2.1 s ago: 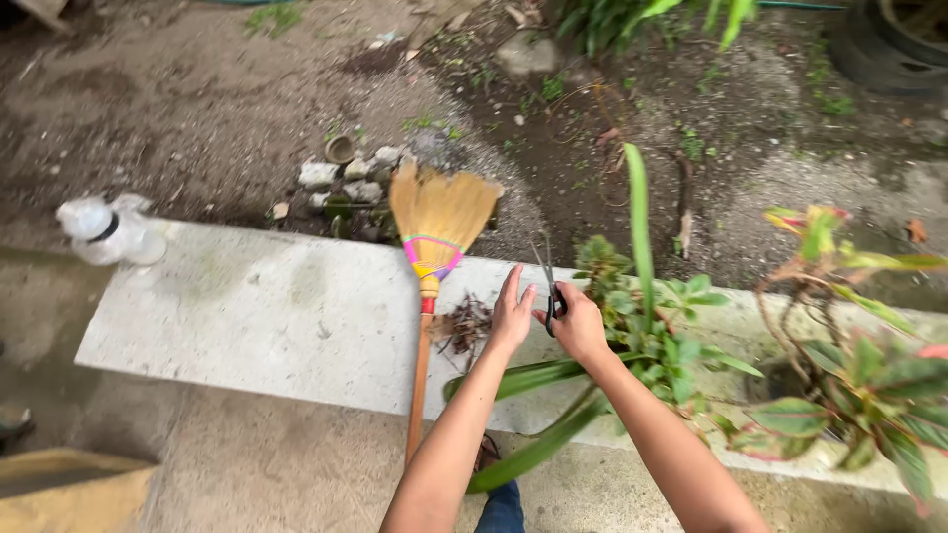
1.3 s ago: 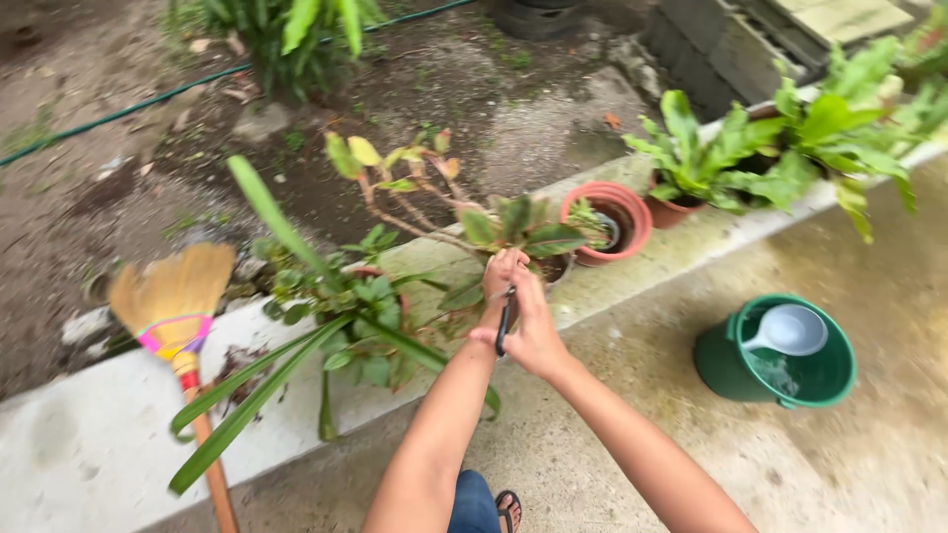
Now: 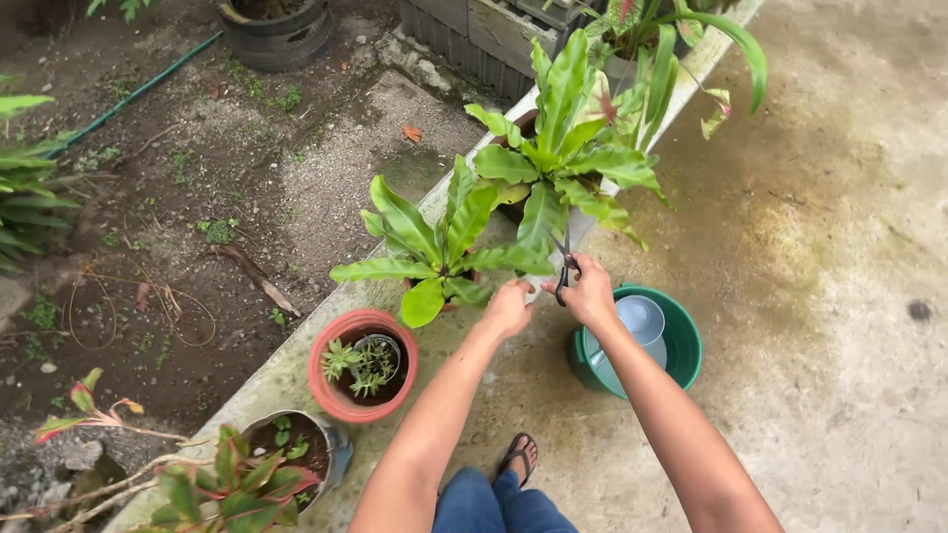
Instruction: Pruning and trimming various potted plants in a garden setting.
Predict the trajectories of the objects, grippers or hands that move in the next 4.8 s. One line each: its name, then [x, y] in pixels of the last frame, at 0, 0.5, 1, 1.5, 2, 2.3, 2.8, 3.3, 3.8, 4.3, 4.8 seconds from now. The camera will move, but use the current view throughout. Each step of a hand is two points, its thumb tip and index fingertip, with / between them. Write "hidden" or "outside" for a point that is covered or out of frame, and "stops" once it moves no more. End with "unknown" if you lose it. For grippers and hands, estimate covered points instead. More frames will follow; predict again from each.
black-handled scissors: [566, 262] [544, 228] [514, 225] [506, 233] [507, 229] [541, 199] [570, 151] [523, 175] [531, 162] [531, 183] [540, 175]
left hand: [533, 307]/[532, 290] [519, 284]/[516, 270] [465, 257]/[431, 237] [487, 281]/[476, 262] [474, 273]/[468, 246] [491, 273]/[488, 247] [504, 217]/[491, 201] [534, 204]/[530, 198] [540, 204]/[516, 197] [522, 247]/[492, 219] [530, 212]/[523, 205]
right hand: [541, 286]/[570, 258] [528, 252]/[557, 246] [508, 248]/[522, 247] [508, 255]/[517, 242] [510, 251]/[515, 235] [535, 224]/[525, 173] [557, 161]/[558, 133] [520, 188]/[499, 172] [541, 184]/[529, 151] [518, 191]/[513, 176] [530, 186]/[534, 171]

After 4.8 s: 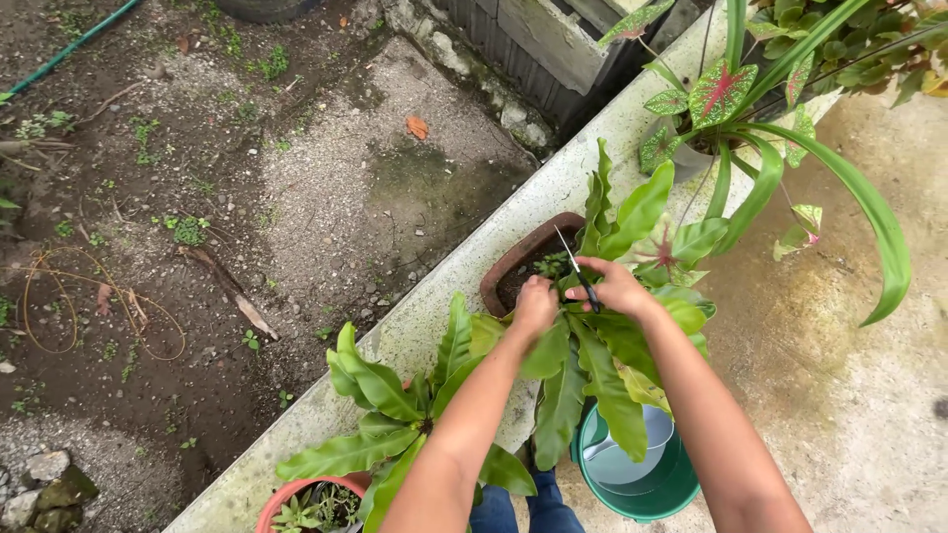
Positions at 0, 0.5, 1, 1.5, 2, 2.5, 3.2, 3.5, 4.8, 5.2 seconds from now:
black-handled scissors: [581, 275] [572, 281] [575, 279] [575, 312] [578, 304] [559, 257] [580, 282] [579, 282] [584, 288] [586, 299]
left hand: [557, 296]/[549, 281] [542, 294]/[538, 286] [540, 295]/[540, 292] [544, 287]/[541, 293] [559, 313]/[544, 294] [560, 314]/[558, 291] [533, 275]/[534, 256] [531, 278]/[533, 263] [558, 302]/[524, 277] [565, 305]/[529, 287]
right hand: [567, 295]/[572, 261] [562, 311]/[570, 266] [565, 311]/[573, 264] [557, 324]/[559, 302] [567, 317]/[565, 307] [555, 284]/[586, 237] [567, 302]/[601, 254] [565, 304]/[600, 255] [571, 309]/[598, 257] [580, 324]/[572, 281]

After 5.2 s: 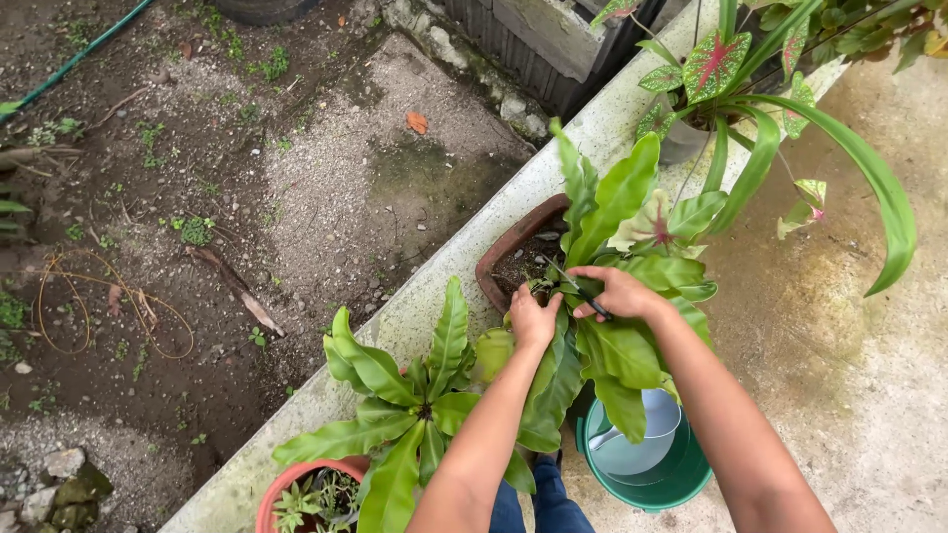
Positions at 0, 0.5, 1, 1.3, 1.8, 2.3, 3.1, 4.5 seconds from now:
black-handled scissors: [579, 292] [581, 310] [566, 319] [558, 324] [563, 317] [572, 335] [557, 467] [717, 344]
bunch of dead leaves and weeds: hidden hidden [525, 301] [517, 300] [506, 275] [492, 302] [472, 502] hidden
left hand: [561, 299]/[525, 283] [544, 297]/[521, 283] [523, 299]/[521, 291] [515, 293]/[512, 293] [504, 281]/[513, 284] [500, 308]/[509, 308] [478, 492]/[479, 484] [673, 376]/[670, 374]
right hand: [574, 317]/[566, 275] [587, 337]/[570, 295] [588, 345]/[566, 317] [589, 348]/[565, 328] [566, 354]/[569, 312] [577, 378]/[581, 330] [572, 510]/[568, 458] [702, 361]/[697, 338]

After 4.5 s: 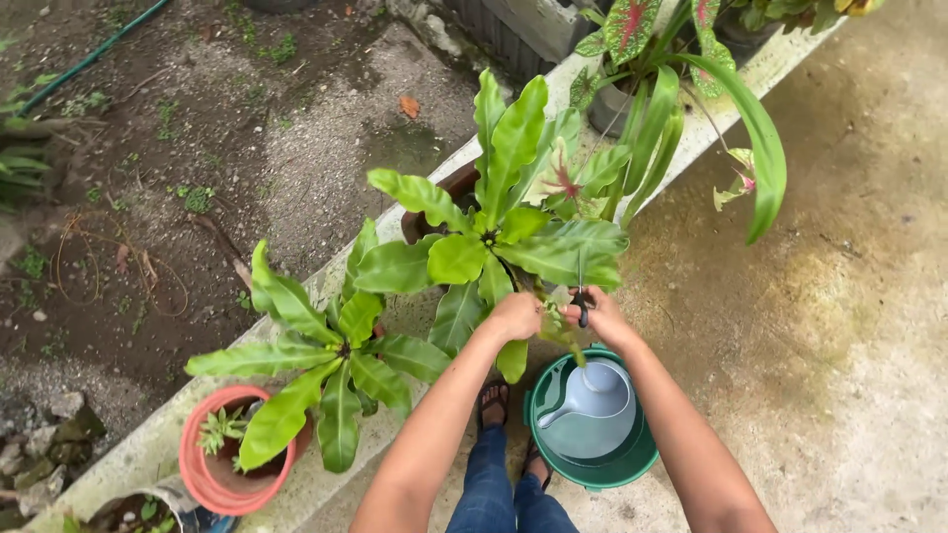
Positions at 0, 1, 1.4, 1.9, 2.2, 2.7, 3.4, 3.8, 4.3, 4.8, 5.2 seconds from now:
black-handled scissors: [581, 295] [553, 267] [521, 282] [513, 303] [508, 299] [490, 279] [500, 271] [498, 271] [486, 280] [501, 297] [526, 261]
left hand: [539, 321]/[540, 321] [510, 262]/[520, 260] [464, 244]/[479, 227] [495, 274]/[490, 274] [476, 275]/[499, 227] [472, 274]/[482, 241] [466, 273]/[499, 220] [470, 271]/[502, 219] [469, 275]/[502, 220] [460, 271]/[501, 220] [471, 269]/[501, 239]
right hand: [562, 307]/[569, 291] [532, 296]/[537, 254] [503, 302]/[507, 279] [496, 310]/[496, 292] [493, 311]/[495, 301] [475, 268]/[481, 284] [487, 256]/[485, 277] [489, 259]/[487, 279] [471, 264]/[477, 283] [479, 299]/[496, 309] [521, 286]/[533, 262]

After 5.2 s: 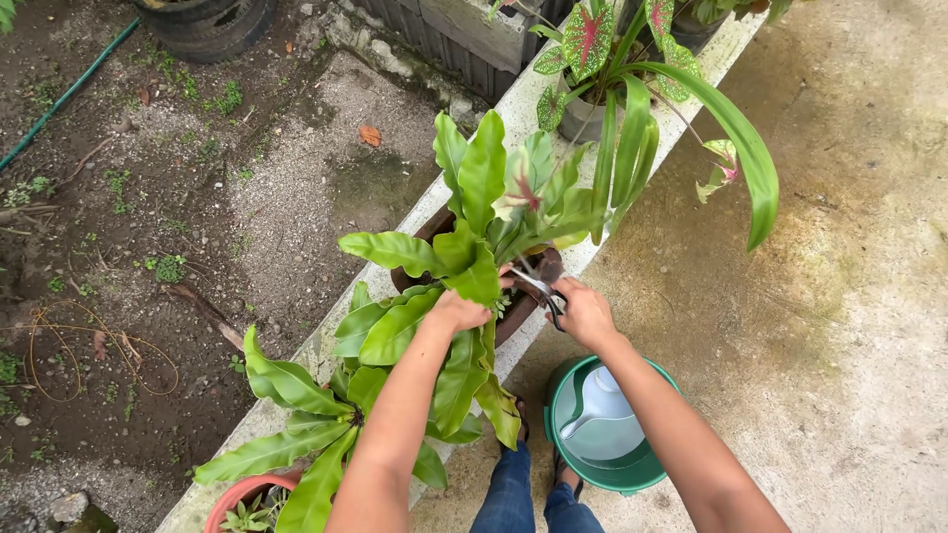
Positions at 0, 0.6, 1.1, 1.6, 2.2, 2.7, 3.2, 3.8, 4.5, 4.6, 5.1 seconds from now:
black-handled scissors: [544, 290] [546, 273] [548, 259] [558, 211] [569, 238] [579, 261] [600, 279] [522, 343] outside outside outside
bunch of dead leaves and weeds: hidden hidden hidden hidden hidden [561, 281] [561, 282] [501, 397] outside outside outside
left hand: [489, 308]/[514, 273] [485, 313]/[488, 311] [519, 310]/[513, 269] [527, 289]/[531, 282] [517, 271]/[509, 266] [498, 277]/[501, 275] [547, 282]/[558, 274] [514, 370]/[512, 352] outside outside outside
right hand: [544, 316]/[551, 290] [542, 300]/[535, 275] [554, 272]/[553, 256] [555, 248]/[560, 246] [559, 263]/[572, 239] [567, 273]/[577, 259] [582, 284]/[587, 273] [515, 377]/[503, 359] outside outside outside

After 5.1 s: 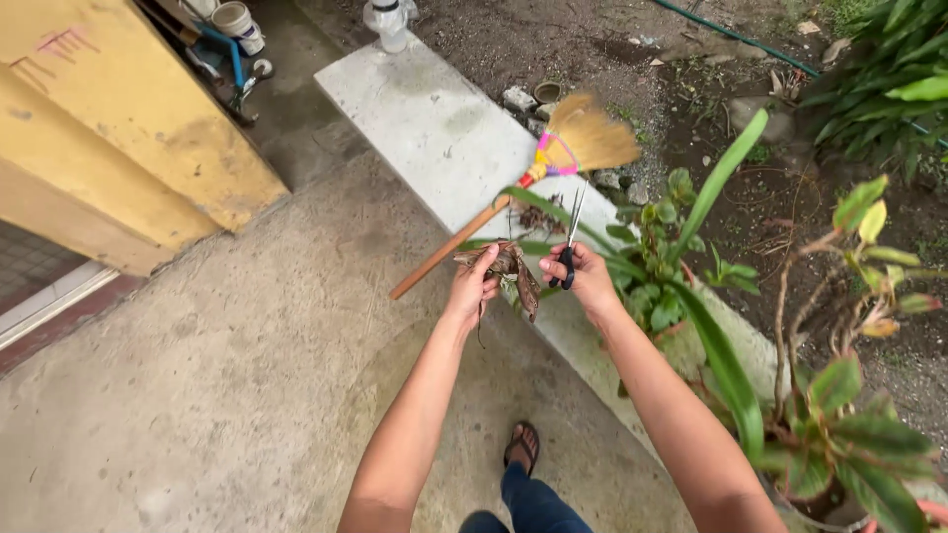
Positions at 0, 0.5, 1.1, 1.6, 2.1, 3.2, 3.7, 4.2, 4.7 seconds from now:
black-handled scissors: [567, 249] [536, 183] [532, 225] [593, 233] [735, 459] outside outside outside outside
bunch of dead leaves and weeds: [508, 272] [482, 173] [499, 219] [508, 214] [508, 214] hidden hidden hidden hidden
left hand: [495, 249]/[504, 249] [472, 147]/[474, 152] [491, 211]/[498, 203] [569, 219]/[577, 202] [708, 395]/[733, 354] outside outside outside outside
right hand: [545, 263]/[552, 253] [515, 184]/[528, 186] [513, 222]/[526, 227] [564, 233]/[592, 235] [693, 463]/[756, 468] outside outside outside outside

